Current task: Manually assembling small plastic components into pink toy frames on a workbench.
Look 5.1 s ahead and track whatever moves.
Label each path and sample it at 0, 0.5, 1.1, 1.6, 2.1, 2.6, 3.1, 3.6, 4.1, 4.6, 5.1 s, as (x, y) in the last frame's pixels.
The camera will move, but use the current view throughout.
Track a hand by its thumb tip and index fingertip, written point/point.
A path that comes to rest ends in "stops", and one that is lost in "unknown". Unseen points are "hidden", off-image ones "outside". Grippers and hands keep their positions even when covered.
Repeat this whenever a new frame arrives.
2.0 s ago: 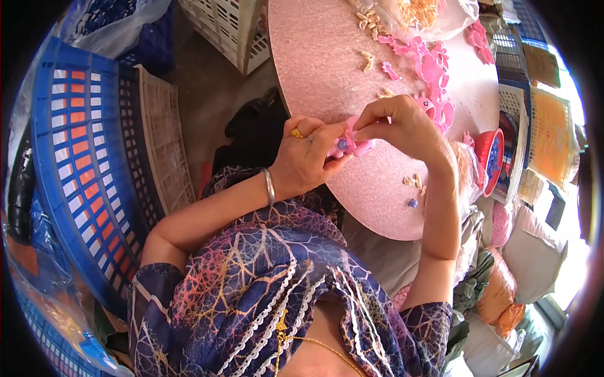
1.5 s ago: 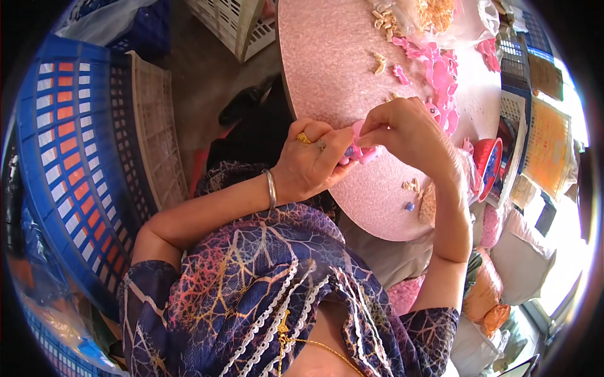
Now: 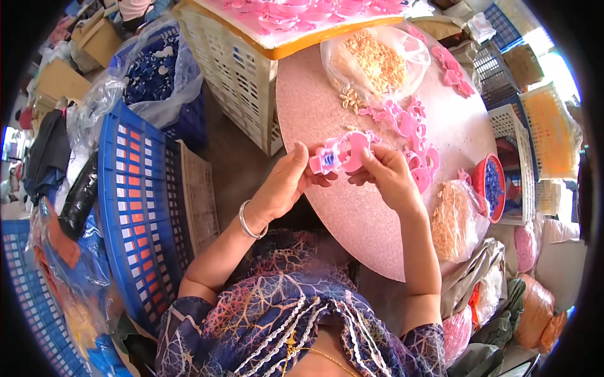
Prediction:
pink toy frame: (342, 154) outside hidden hidden hidden hidden hidden hidden hidden hidden hidden
pink toy frame: hidden (410, 185) (410, 185) (410, 185) (413, 187) (352, 197) (359, 190) (370, 203) (368, 200) (370, 200) (372, 205)
small blue plastic button: (416, 245) (416, 245) (416, 245) hidden hidden hidden (419, 245) (375, 216) (356, 207) (357, 212) (359, 212)
left hand: (297, 140)/(332, 148) (330, 185)/(332, 171) (341, 198)/(344, 179) (335, 197)/(333, 178) (335, 194)/(331, 175) (335, 207)/(340, 179) (340, 210)/(343, 166) (347, 213)/(354, 179) (346, 220)/(355, 186) (346, 220)/(356, 191) (347, 221)/(357, 196)
right hand: (361, 149)/(350, 161) outside outside (419, 157)/(425, 151) (421, 182)/(424, 179) (416, 180)/(417, 171) (405, 244)/(419, 238) (367, 219)/(375, 211) (350, 214)/(357, 207) (352, 221)/(358, 218) (356, 219)/(372, 206)

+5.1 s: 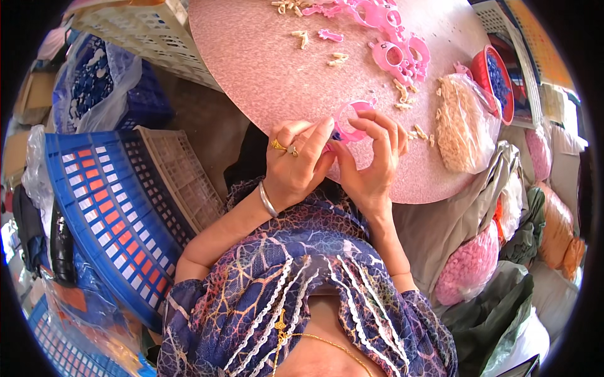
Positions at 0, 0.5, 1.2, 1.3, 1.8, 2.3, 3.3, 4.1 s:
pink toy frame: (350, 123) (345, 115) (338, 102) (338, 104) (343, 106) (332, 103) (341, 113) (353, 122)
small blue plastic button: (336, 136) (341, 124) (336, 111) (335, 113) (334, 116) (315, 113) (317, 123) (326, 131)
small beige plastic piece: hidden hidden hidden (401, 113) (338, 113) (338, 117) hidden hidden
left hand: (329, 147)/(328, 115) (327, 138)/(313, 107) (326, 134)/(302, 87) (322, 133)/(302, 87) (336, 135)/(312, 96) (333, 134)/(308, 97) (330, 139)/(318, 119) (331, 146)/(322, 127)
right hand: (339, 142)/(353, 122) (364, 131)/(387, 104) (401, 114)/(404, 112) (403, 116)/(406, 114) (349, 119)/(348, 107) (353, 123)/(368, 98) (339, 136)/(378, 100) (338, 141)/(373, 95)

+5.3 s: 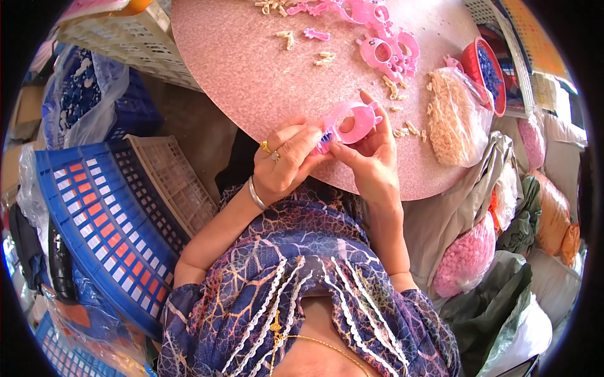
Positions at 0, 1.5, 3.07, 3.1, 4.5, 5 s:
pink toy frame: (345, 126) (334, 116) (328, 119) (328, 119) (334, 125) (333, 120)
small blue plastic button: (326, 139) (323, 126) stops
left hand: (326, 150)/(315, 123) (329, 142)/(314, 107) (327, 147)/(312, 115) (327, 148)/(311, 116) (330, 146)/(315, 113) (328, 145)/(317, 117)
right hand: (330, 144)/(363, 94) (342, 65)/(339, 60) (329, 119)/(334, 112) (328, 121)/(332, 113) (337, 121)/(343, 106) (336, 114)/(347, 103)

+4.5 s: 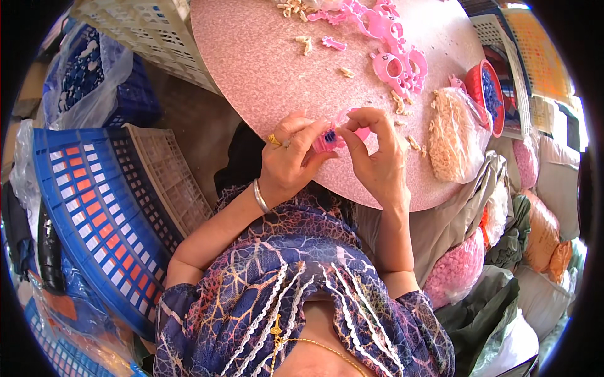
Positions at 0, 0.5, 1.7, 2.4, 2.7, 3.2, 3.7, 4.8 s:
pink toy frame: (342, 134) (341, 129) (348, 136) (349, 136) (332, 159) (310, 164) (308, 160) (319, 142)
small blue plastic button: (329, 137) (330, 137) (329, 144) (316, 165) (310, 175) (304, 179) (305, 171) (304, 155)
left hand: (335, 154)/(326, 120) (334, 153)/(328, 125) (335, 165)/(325, 131) (326, 154)/(339, 144) (307, 163)/(311, 152) (291, 168)/(301, 169) (306, 179)/(278, 162) (311, 164)/(306, 138)
right hand: (344, 131)/(353, 116) (344, 124)/(356, 114) (336, 140)/(351, 109) (366, 124)/(362, 116) (340, 133)/(340, 124) (303, 124)/(314, 126) (295, 118)/(312, 103) (348, 144)/(360, 129)

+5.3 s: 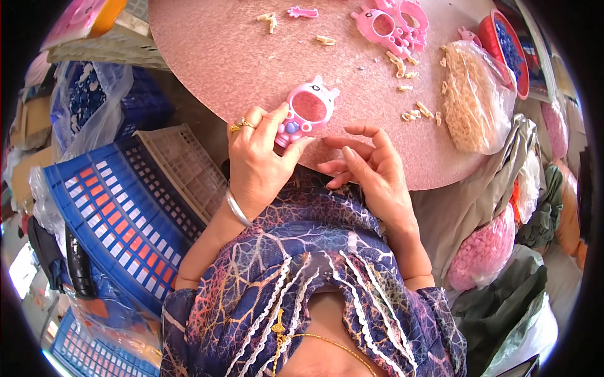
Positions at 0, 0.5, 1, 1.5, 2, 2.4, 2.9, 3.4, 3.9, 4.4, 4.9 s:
pink toy frame: (306, 110) (308, 110) (309, 101) (303, 99) (317, 108) (276, 101) (275, 90) (298, 105) (320, 126) (309, 112) (311, 115)
small blue plastic button: (292, 127) (293, 126) (297, 126) (302, 127) (289, 127) (278, 128) (279, 115) (299, 126) (304, 127) (309, 129) (309, 138)
small beige plastic piece: hidden hidden hidden (289, 120) (275, 123) (263, 126) (266, 114) (287, 127) (291, 130) (296, 133) (300, 136)
small beige plastic piece: hidden hidden hidden (345, 125) (341, 121) (337, 118) (333, 114) (308, 122) hidden hidden hidden
left hand: (301, 140)/(287, 108) (297, 141)/(289, 103) (303, 143)/(289, 100) (274, 121)/(305, 112) (291, 139)/(304, 105) (249, 131)/(269, 96) (257, 120)/(268, 89) (287, 142)/(287, 102) (304, 148)/(306, 122) (296, 144)/(297, 108) (295, 146)/(300, 112)
right hand: (347, 146)/(349, 126) (340, 155)/(337, 128) (327, 154)/(332, 125) (342, 126)/(346, 117) (312, 137)/(310, 113) (350, 104)/(359, 88) (324, 120)/(322, 101) (321, 130)/(323, 127) (320, 143)/(326, 138) (320, 145)/(323, 137) (314, 131)/(331, 92)

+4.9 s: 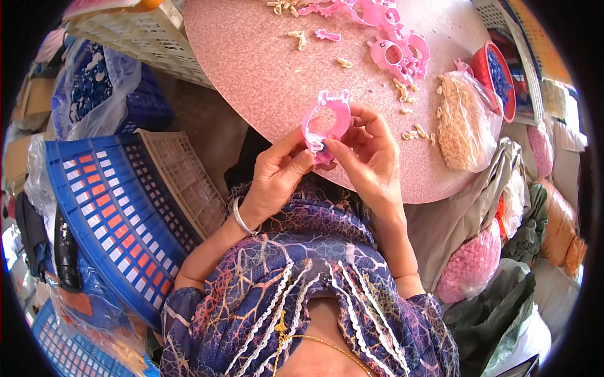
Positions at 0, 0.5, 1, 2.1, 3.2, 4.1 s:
pink toy frame: (326, 126) (328, 119) (319, 125) (300, 135) (315, 121) (318, 122)
small blue plastic button: (322, 146) (321, 142) hidden (293, 150) (302, 136) (304, 135)
left hand: (309, 153)/(315, 123) (305, 143)/(308, 111) (309, 153)/(300, 125) (282, 152)/(269, 157) (308, 143)/(304, 119) (311, 141)/(303, 116)
right hand: (329, 139)/(345, 107) (335, 132)/(336, 110) (330, 137)/(327, 127) (312, 132)/(313, 123) (377, 110)/(386, 101) (402, 91)/(403, 73)

